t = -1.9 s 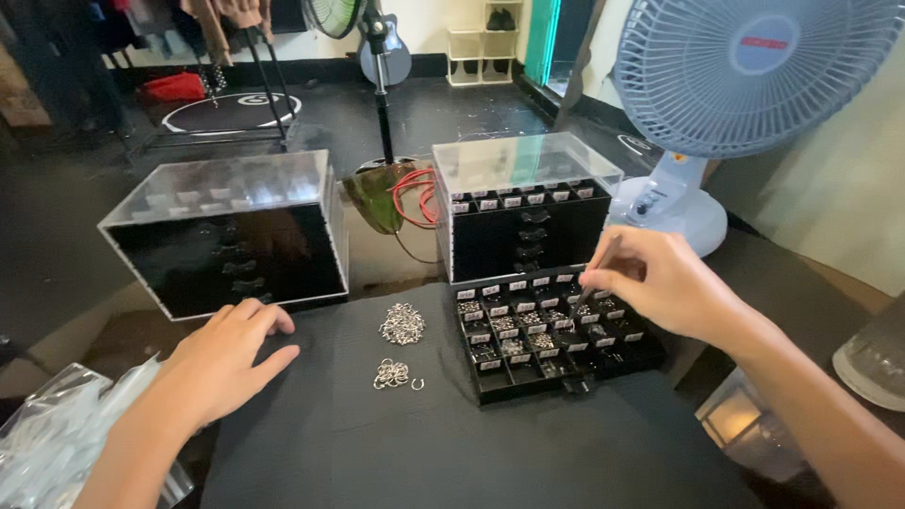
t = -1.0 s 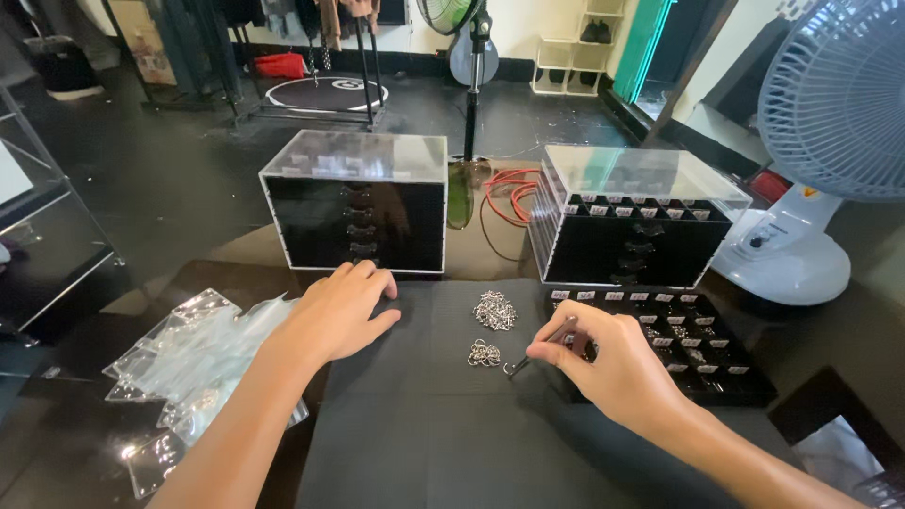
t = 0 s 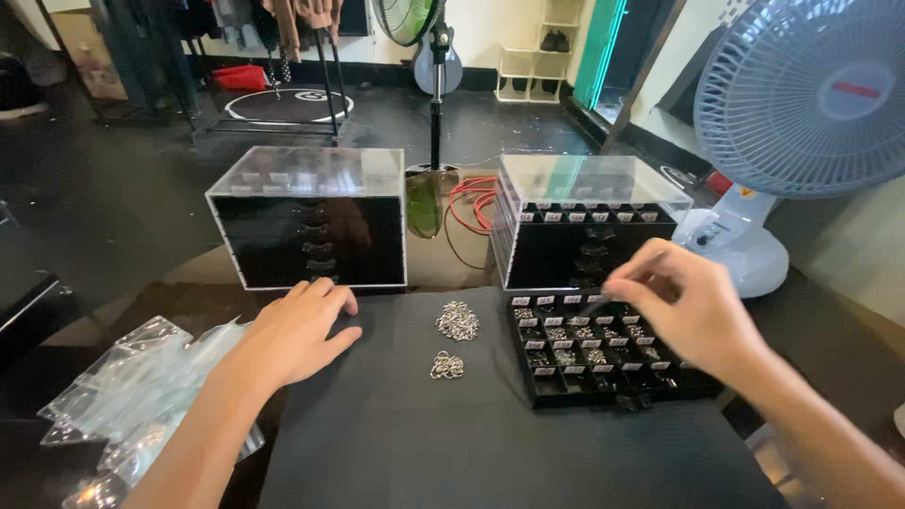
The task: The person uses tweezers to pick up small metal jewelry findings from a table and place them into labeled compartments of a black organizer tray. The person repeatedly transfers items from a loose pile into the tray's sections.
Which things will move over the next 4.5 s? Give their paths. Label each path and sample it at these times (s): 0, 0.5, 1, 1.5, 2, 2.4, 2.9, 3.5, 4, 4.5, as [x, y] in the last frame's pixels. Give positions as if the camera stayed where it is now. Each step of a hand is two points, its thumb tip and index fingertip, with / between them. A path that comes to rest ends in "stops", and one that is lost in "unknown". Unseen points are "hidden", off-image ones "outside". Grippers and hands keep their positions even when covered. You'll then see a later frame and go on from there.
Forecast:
metal tweezers: [619, 286] [623, 295] [482, 348] [479, 345] [492, 325] [488, 330] [483, 340] [496, 322] [661, 299] [596, 316]
small silver horseshoe ring: hidden hidden hidden hidden hidden hidden [441, 364] [444, 353] [627, 332] hidden
right hand: [611, 289]/[613, 291] [606, 305]/[607, 304] [469, 361]/[477, 363] [468, 355]/[476, 360] [487, 320]/[499, 327] [484, 325]/[487, 331] [475, 340]/[478, 341] [491, 316]/[497, 319] [654, 297]/[659, 302] [586, 317]/[595, 320]

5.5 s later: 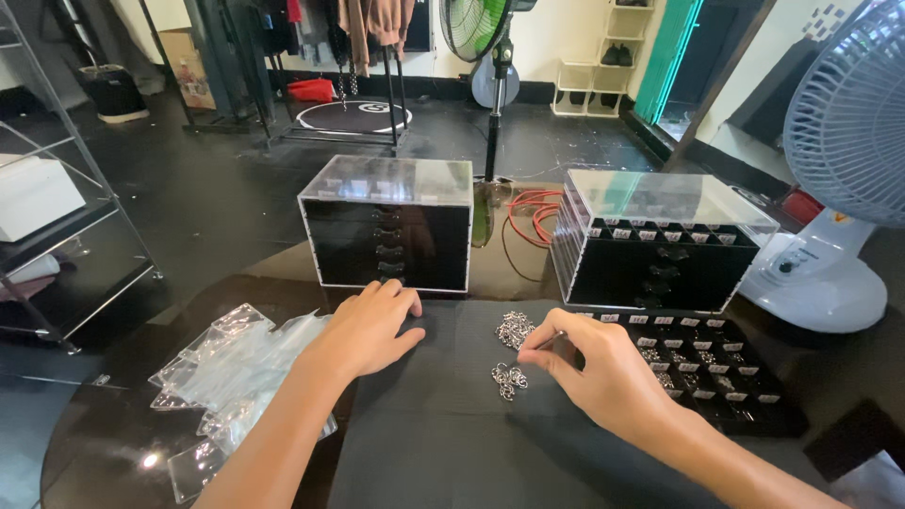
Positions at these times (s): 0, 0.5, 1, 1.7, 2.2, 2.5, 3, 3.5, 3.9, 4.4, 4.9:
metal tweezers: [537, 349] [704, 310] [770, 298] [545, 352] [547, 350] [549, 350] [553, 339] [561, 330] [711, 317] [767, 321] [557, 342]
small silver horseshoe ring: [515, 370] [651, 339] hidden hidden hidden hidden hidden hidden hidden hidden hidden
small silver horseshoe ring: hidden hidden hidden hidden hidden hidden [518, 371] [516, 366] [650, 343] [713, 346] hidden
right hand: [526, 358]/[537, 362] [690, 306]/[694, 302] [767, 291]/[776, 297] [534, 359]/[543, 362] [544, 353]/[546, 348] [550, 352]/[550, 349] [550, 339]/[553, 335] [559, 322]/[565, 328] [701, 311]/[706, 313] [764, 317]/[765, 318] [549, 347]/[557, 351]

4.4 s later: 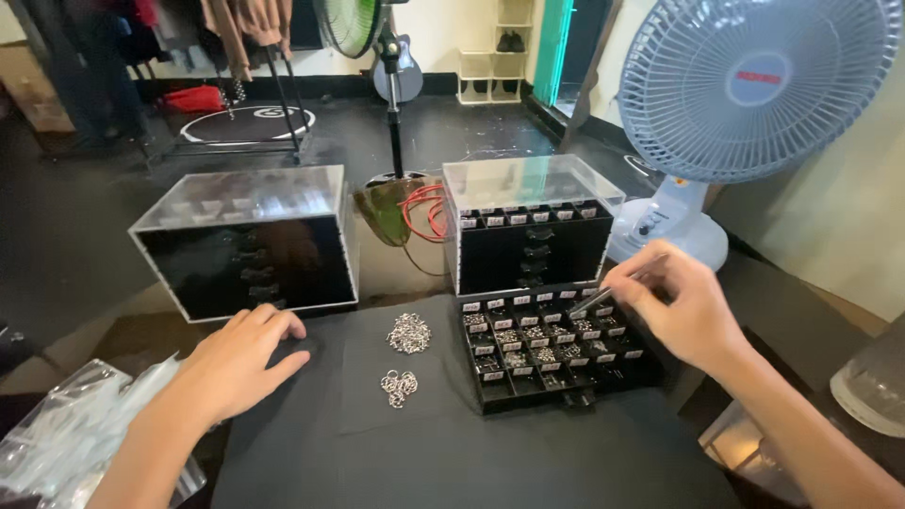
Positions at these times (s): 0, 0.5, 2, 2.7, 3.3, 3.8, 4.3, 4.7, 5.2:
metal tweezers: [617, 284] [435, 339] [605, 280] [416, 329] [410, 333] [468, 305] [600, 298] [498, 341] [401, 346]
small silver horseshoe ring: hidden hidden [393, 374] [393, 374] [392, 374] [439, 335] hidden hidden hidden
right hand: [614, 280]/[615, 282] [429, 345]/[436, 348] [602, 277]/[603, 281] [410, 341]/[414, 335] [410, 339]/[411, 334] [460, 301]/[457, 294] [594, 301]/[600, 301] [486, 348]/[490, 345] [396, 350]/[404, 347]

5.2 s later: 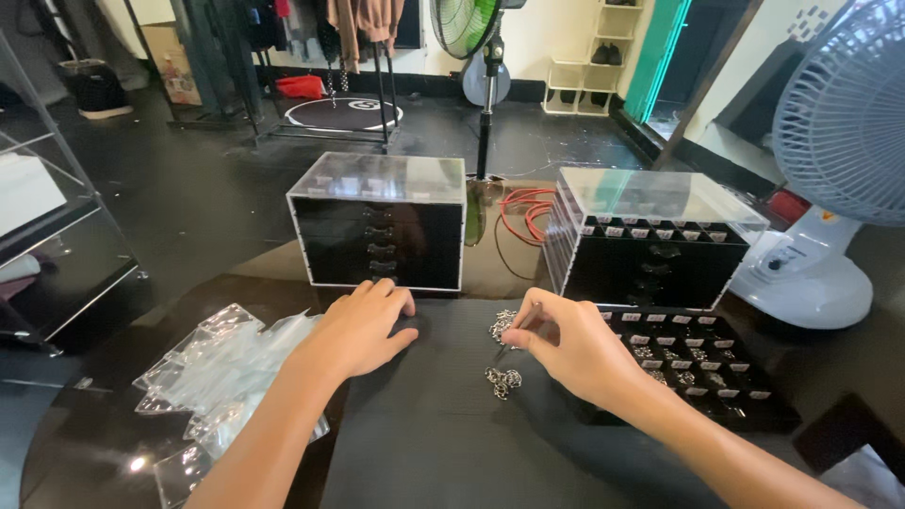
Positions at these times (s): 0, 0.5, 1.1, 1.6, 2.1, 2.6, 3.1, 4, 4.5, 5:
metal tweezers: [515, 338] [515, 340] [739, 313] [673, 325] [545, 346] [548, 346] [674, 307] [576, 359] [542, 366] [546, 355]
small silver horseshoe ring: [491, 372] [486, 361] [696, 345] hidden hidden hidden hidden hidden hidden hidden
right hand: [509, 341]/[517, 340] [516, 339]/[517, 336] [730, 312]/[742, 318] [660, 326]/[667, 328] [541, 345]/[546, 343] [547, 344]/[550, 340] [666, 306]/[666, 307] [562, 370]/[565, 370] [537, 369]/[545, 371] [545, 354]/[549, 359]

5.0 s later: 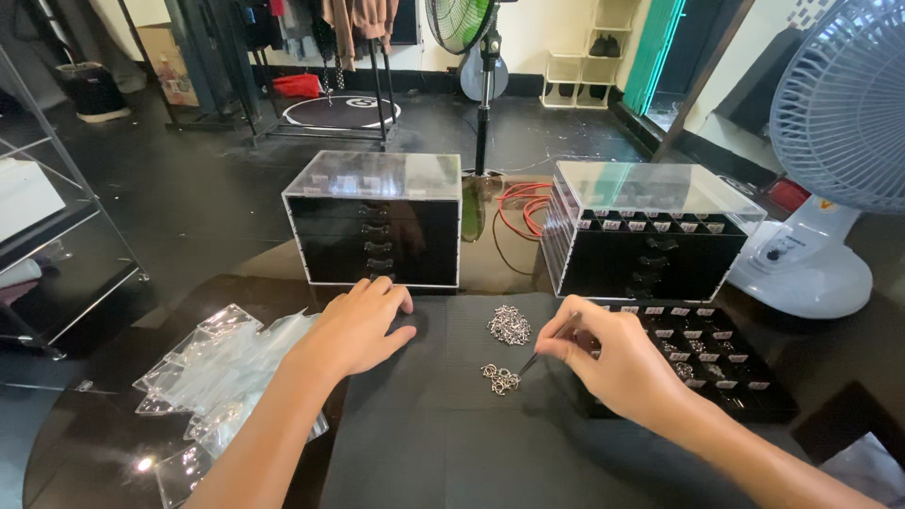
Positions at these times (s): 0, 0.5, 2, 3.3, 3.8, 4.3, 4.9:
metal tweezers: [546, 346] [545, 365] [551, 364] [733, 318] [547, 346] [552, 344] [730, 312]
right hand: [545, 346]/[549, 350] [534, 368]/[547, 367] [540, 364]/[549, 366] [721, 322]/[726, 318] [540, 349]/[545, 354] [548, 348]/[550, 355] [716, 316]/[725, 321]

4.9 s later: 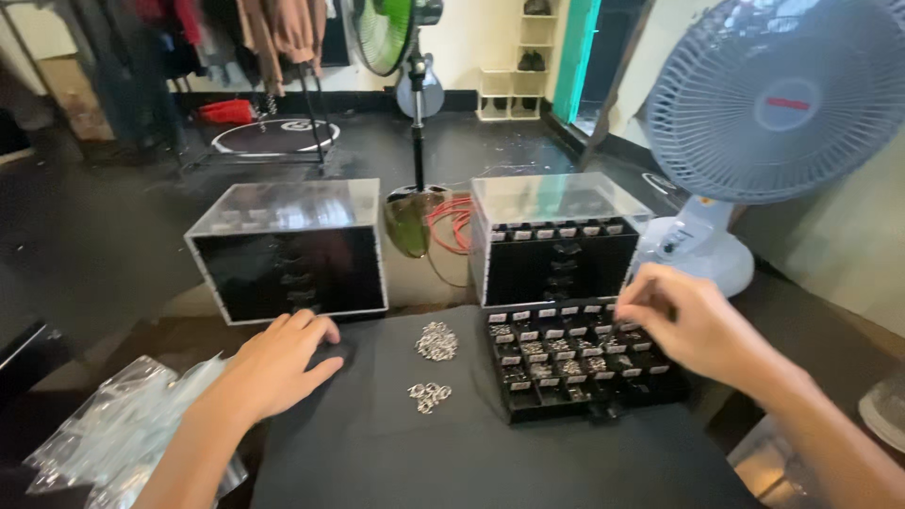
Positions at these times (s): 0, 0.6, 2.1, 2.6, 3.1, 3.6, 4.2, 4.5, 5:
metal tweezers: [631, 305] [476, 346] [460, 331] [625, 311] [506, 343] [433, 357] stops
right hand: [619, 311]/[628, 314] [462, 356]/[466, 362] [460, 328]/[460, 324] [623, 312]/[625, 318] [490, 353]/[492, 352] [427, 359]/[441, 363] [435, 353]/[451, 356] [433, 362]/[441, 366] [433, 356]/[448, 359]

